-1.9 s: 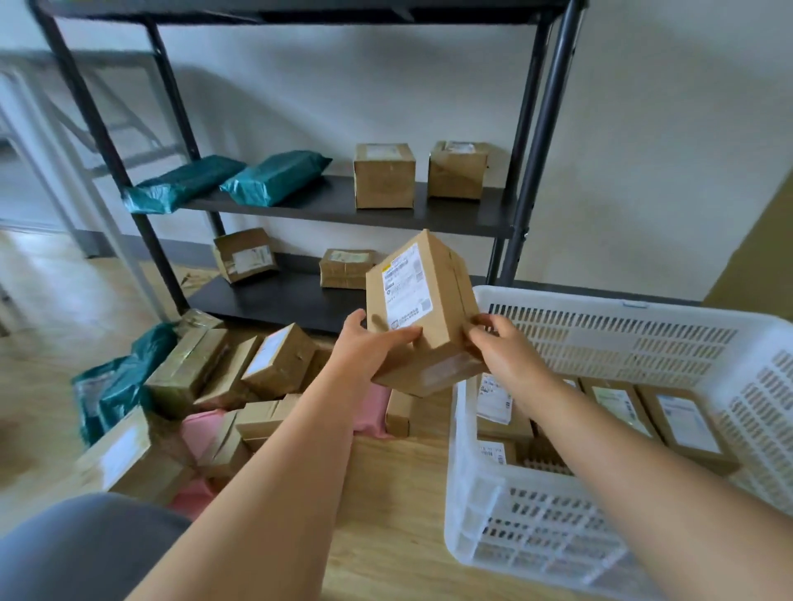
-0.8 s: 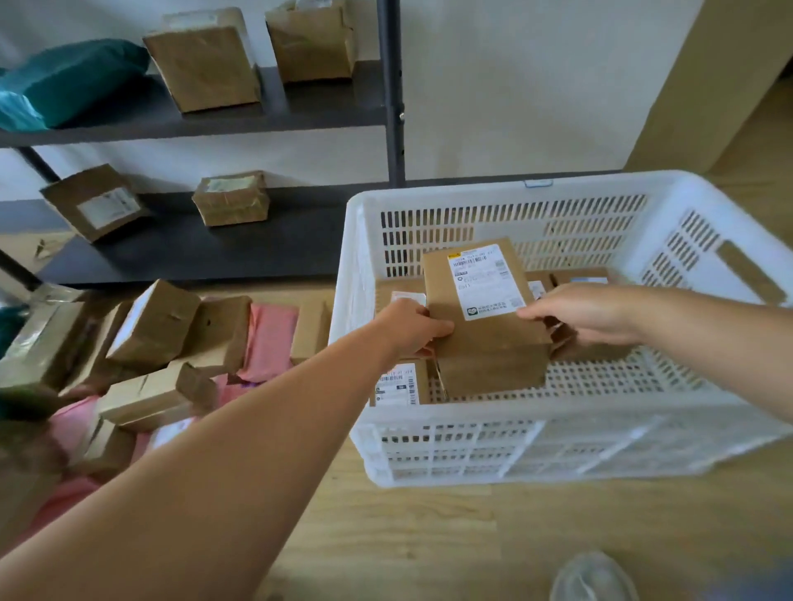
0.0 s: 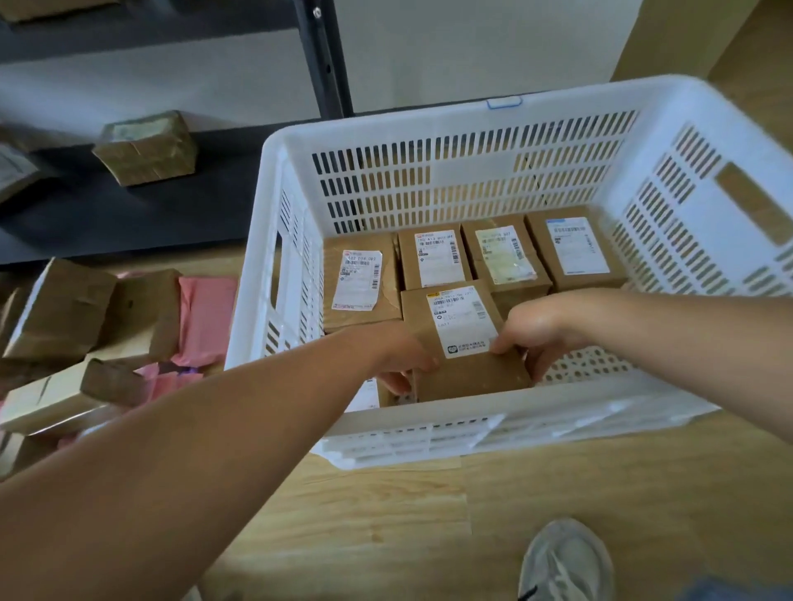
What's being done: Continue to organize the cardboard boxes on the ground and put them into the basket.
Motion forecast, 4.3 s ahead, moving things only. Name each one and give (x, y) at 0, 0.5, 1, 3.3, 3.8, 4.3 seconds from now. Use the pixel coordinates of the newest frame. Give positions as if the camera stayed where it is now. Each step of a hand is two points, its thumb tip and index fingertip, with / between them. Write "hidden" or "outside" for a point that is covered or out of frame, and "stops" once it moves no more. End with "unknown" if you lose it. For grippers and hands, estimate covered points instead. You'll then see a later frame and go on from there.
smooth cardboard box with yellow-marked label: (465, 341) (456, 359) (452, 359) hidden hidden (429, 346)
small flat cardboard box with white label: hidden hidden hidden (236, 310) (145, 276) (46, 213)
left hand: (439, 366)/(431, 358) (411, 365)/(407, 372) (395, 356)/(402, 355) (222, 331)/(231, 320) (131, 297)/(124, 289) (48, 278)/(55, 245)
right hand: (497, 349)/(499, 364) (488, 356)/(487, 347) (482, 358)/(470, 333) unknown

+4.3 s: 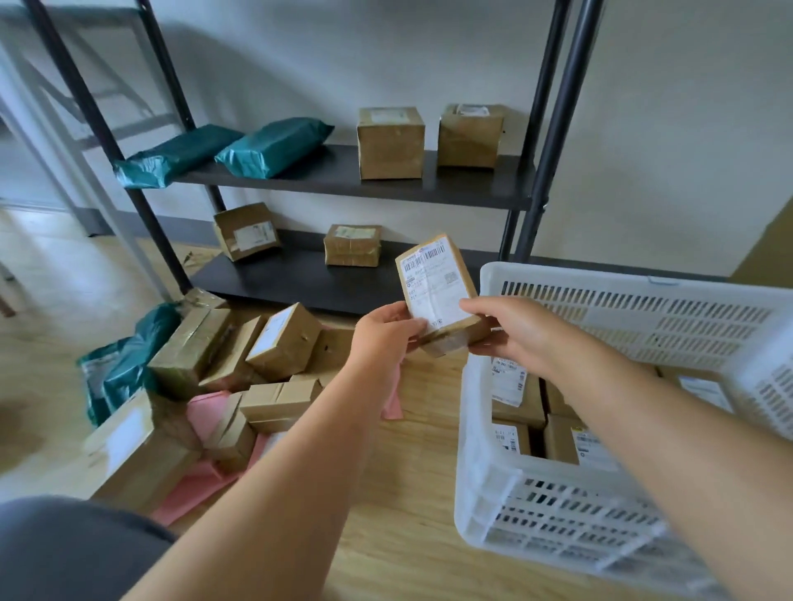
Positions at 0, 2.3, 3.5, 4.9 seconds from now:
small flat cardboard box with white label: (440, 292) (508, 438) stops
narrow cardboard box with red handwriting: (280, 403) (280, 403) (289, 406) (513, 296)
left hand: (427, 325)/(419, 307) (512, 353)/(522, 325) (254, 396)/(251, 396) (470, 288)/(458, 263)
right hand: (458, 308)/(454, 312) (549, 364)/(543, 361) (307, 397)/(317, 400) (533, 309)/(542, 302)

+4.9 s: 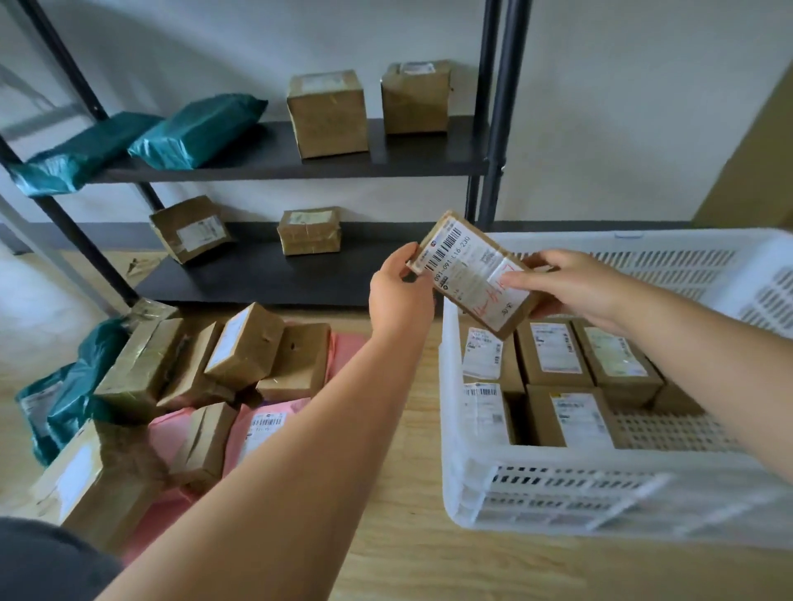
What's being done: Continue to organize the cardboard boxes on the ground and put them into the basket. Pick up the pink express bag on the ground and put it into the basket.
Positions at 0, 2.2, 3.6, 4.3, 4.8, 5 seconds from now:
narrow cardboard box with red handwriting: (477, 273) (513, 407) stops
large worn cardboard box with blue-marked label: (97, 483) (97, 483) (75, 485) (165, 423) (260, 355) (289, 335)
left hand: (428, 270)/(414, 243) (440, 338)/(451, 297) (54, 525)/(62, 531) (150, 455)/(119, 457) (202, 369)/(179, 391) (211, 351)/(220, 370)
right hand: (499, 285)/(508, 276) (533, 337)/(519, 334) (106, 477)/(125, 454) (181, 398)/(221, 380) (295, 340)/(317, 314) (335, 315)/(342, 297)

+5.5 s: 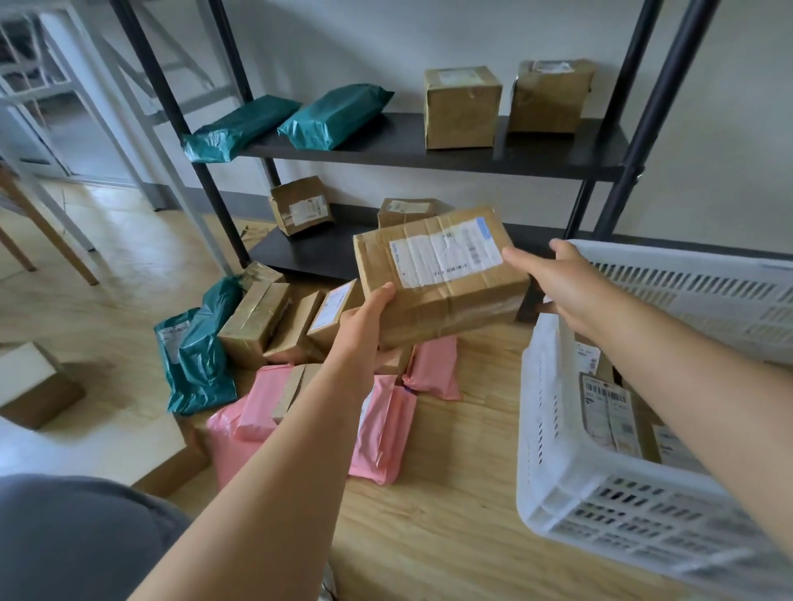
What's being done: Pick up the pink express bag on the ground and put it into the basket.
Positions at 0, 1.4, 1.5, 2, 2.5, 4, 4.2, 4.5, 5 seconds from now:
large worn cardboard box with blue-marked label: (440, 275) (664, 311) (657, 314) (611, 332) (603, 334) hidden hidden hidden (600, 333)
cardboard box with red-marked label: (336, 312) (336, 312) (336, 312) (336, 312) (336, 312) (346, 313) (347, 312) (354, 316) (402, 296)
left hand: (400, 283)/(386, 298) (607, 330)/(602, 305) (605, 332)/(599, 309) (597, 350)/(590, 338) (588, 379)/(579, 340) (323, 324)/(315, 322) (317, 328)/(314, 329) (333, 327)/(329, 333) (383, 293)/(370, 289)
right hand: (503, 245)/(545, 236) (671, 323)/(682, 315) (658, 326)/(679, 327) (634, 354)/(636, 337) (627, 364)/(635, 341) (354, 327)/(354, 305) (354, 331)/(354, 310) (354, 322)/(363, 310) (410, 292)/(419, 295)

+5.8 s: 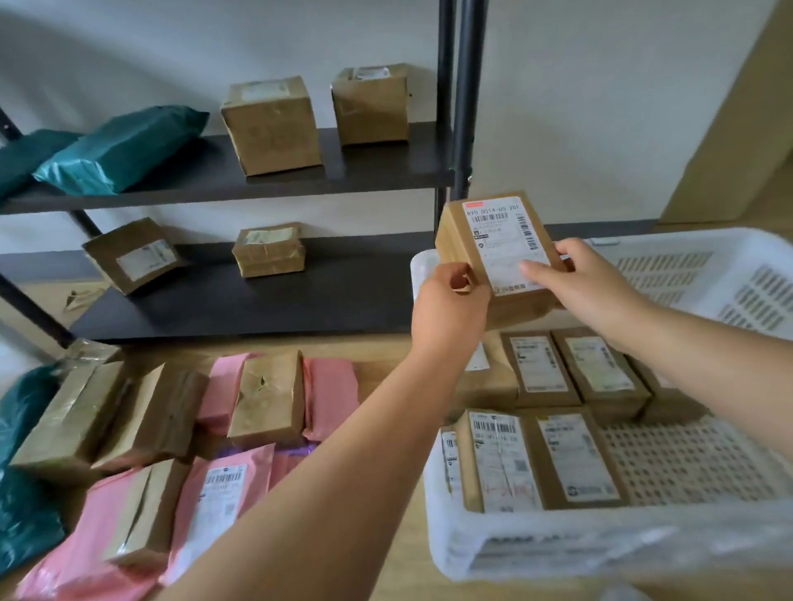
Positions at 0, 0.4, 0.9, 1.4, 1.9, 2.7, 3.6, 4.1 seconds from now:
cardboard box with red-marked label: (501, 258) (551, 315) (532, 341) stops
punctured taped cardboard box with yellow-marked label: (266, 399) (266, 399) (266, 399) (266, 399) (266, 399) (257, 396) (260, 390) (291, 341)
left hand: (485, 279)/(484, 266) (542, 329)/(541, 322) (520, 362)/(521, 337) (512, 350)/(516, 310) (351, 324)/(345, 292) (221, 433)/(219, 425) (212, 384)/(230, 370) (257, 367)/(264, 383)
right hand: (520, 259)/(533, 256) (562, 320)/(574, 316) (546, 357)/(550, 343) (552, 340)/(567, 327) (448, 314)/(456, 284) (285, 413)/(309, 395) (285, 376)/(296, 377) (360, 356)/(361, 345)

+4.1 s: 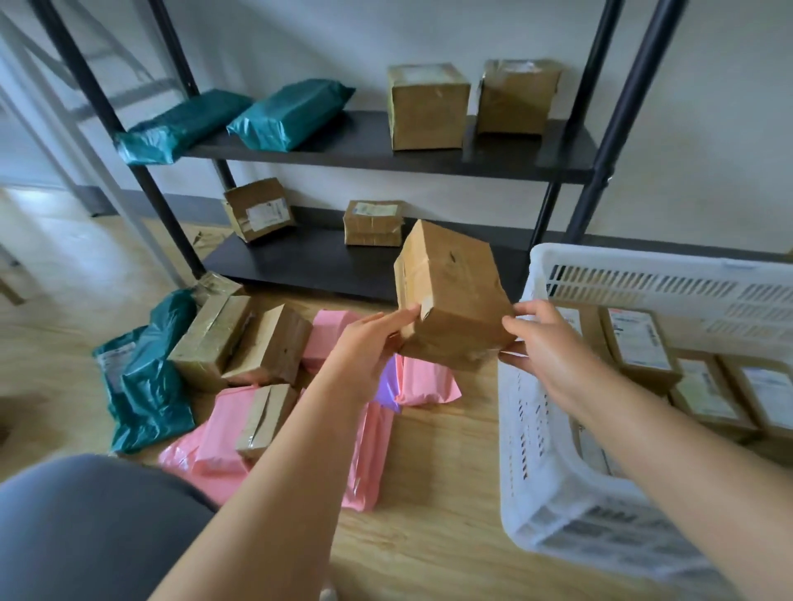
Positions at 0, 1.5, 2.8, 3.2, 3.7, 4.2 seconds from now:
punctured taped cardboard box with yellow-marked label: (451, 295) (471, 296) (708, 359) (692, 366) (696, 344) (696, 344)
left hand: (427, 310)/(415, 327) (458, 327)/(427, 318) (631, 379)/(647, 344) (631, 387)/(643, 348) (584, 313)/(592, 274) (338, 344)/(333, 312)
right hand: (503, 321)/(502, 313) (525, 327)/(514, 321) (755, 346)/(762, 369) (744, 365)/(762, 384) (672, 260)/(666, 247) (446, 297)/(435, 281)

